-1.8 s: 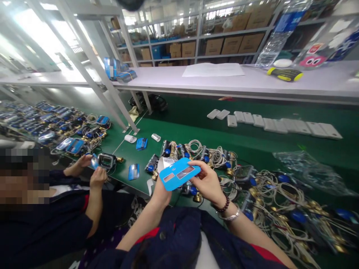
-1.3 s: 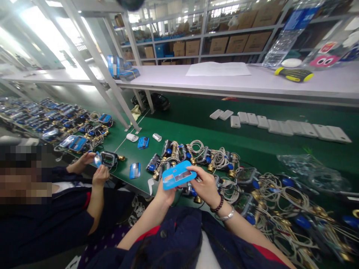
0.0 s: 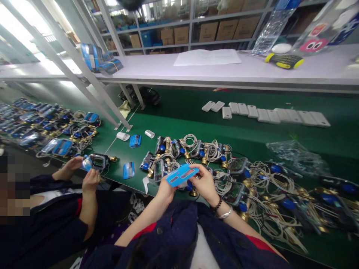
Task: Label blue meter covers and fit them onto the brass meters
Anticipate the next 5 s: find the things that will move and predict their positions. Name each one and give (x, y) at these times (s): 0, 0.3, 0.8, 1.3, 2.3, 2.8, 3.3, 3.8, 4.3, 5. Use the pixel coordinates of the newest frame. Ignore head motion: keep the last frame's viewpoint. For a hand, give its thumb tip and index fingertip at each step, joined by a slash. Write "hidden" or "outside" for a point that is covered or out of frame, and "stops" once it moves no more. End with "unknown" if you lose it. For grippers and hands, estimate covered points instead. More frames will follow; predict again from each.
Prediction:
blue meter cover: (182, 175) (207, 161) (198, 167) (212, 170) (208, 173) (206, 173) (188, 171) (206, 166) (192, 177) (162, 183)
brass meter with cable: (158, 171) (158, 171) (158, 171) (158, 171) (158, 171) (158, 171) (158, 171) (161, 171) (162, 178) (164, 186)
left hand: (179, 173)/(179, 174) (190, 175)/(187, 169) (186, 170)/(187, 166) (192, 171)/(193, 172) (189, 175)/(188, 177) (187, 174)/(185, 179) (177, 173)/(177, 178) (156, 178)/(161, 180) (157, 183)/(155, 181) (151, 182)/(152, 178)
right hand: (188, 175)/(190, 168) (207, 171)/(211, 164) (201, 177)/(205, 166) (239, 160)/(218, 144) (242, 163)/(216, 146) (239, 166)/(215, 148) (197, 174)/(196, 167) (215, 169)/(218, 168) (200, 173)/(202, 171) (166, 177)/(170, 175)

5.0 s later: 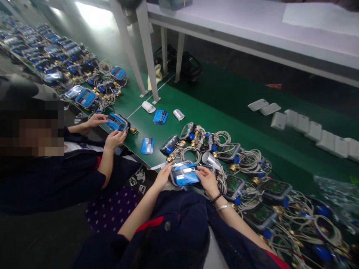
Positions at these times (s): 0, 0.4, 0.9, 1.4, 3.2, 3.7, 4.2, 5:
left hand: (172, 168)/(175, 163) (171, 167)/(175, 163) (171, 167)/(175, 164) (173, 169)/(174, 164) (178, 170)/(174, 162) (175, 166)/(175, 162) (184, 174)/(181, 164) unknown
right hand: (195, 170)/(196, 169) (192, 170)/(193, 168) (192, 170)/(193, 169) (193, 170)/(192, 167) (188, 168)/(187, 164) unknown

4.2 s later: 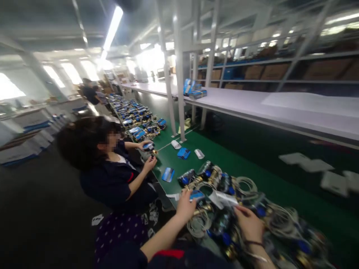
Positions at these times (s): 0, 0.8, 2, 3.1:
silver barcode label roll: (224, 200) hidden (217, 209) (222, 199)
right hand: (238, 209)/(235, 211) (256, 225)/(255, 217) (226, 217)/(227, 207) (258, 216)/(254, 215)

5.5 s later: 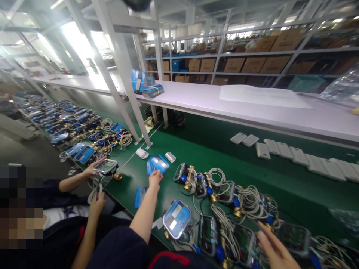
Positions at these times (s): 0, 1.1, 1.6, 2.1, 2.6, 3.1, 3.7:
blue meter cover: (159, 164) outside (244, 264) (233, 263) (267, 256) outside outside
left hand: (161, 167)/(162, 169) outside outside outside outside outside outside
right hand: (257, 234)/(259, 223) outside outside/(230, 252) outside/(260, 235) (289, 254)/(289, 235) outside outside

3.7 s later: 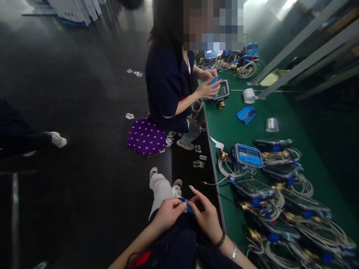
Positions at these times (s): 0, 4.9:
blue meter cover: (188, 205) (195, 146)
left hand: (185, 204)/(187, 212) (151, 137)/(151, 137)
right hand: (191, 203)/(190, 191) (198, 141)/(192, 132)

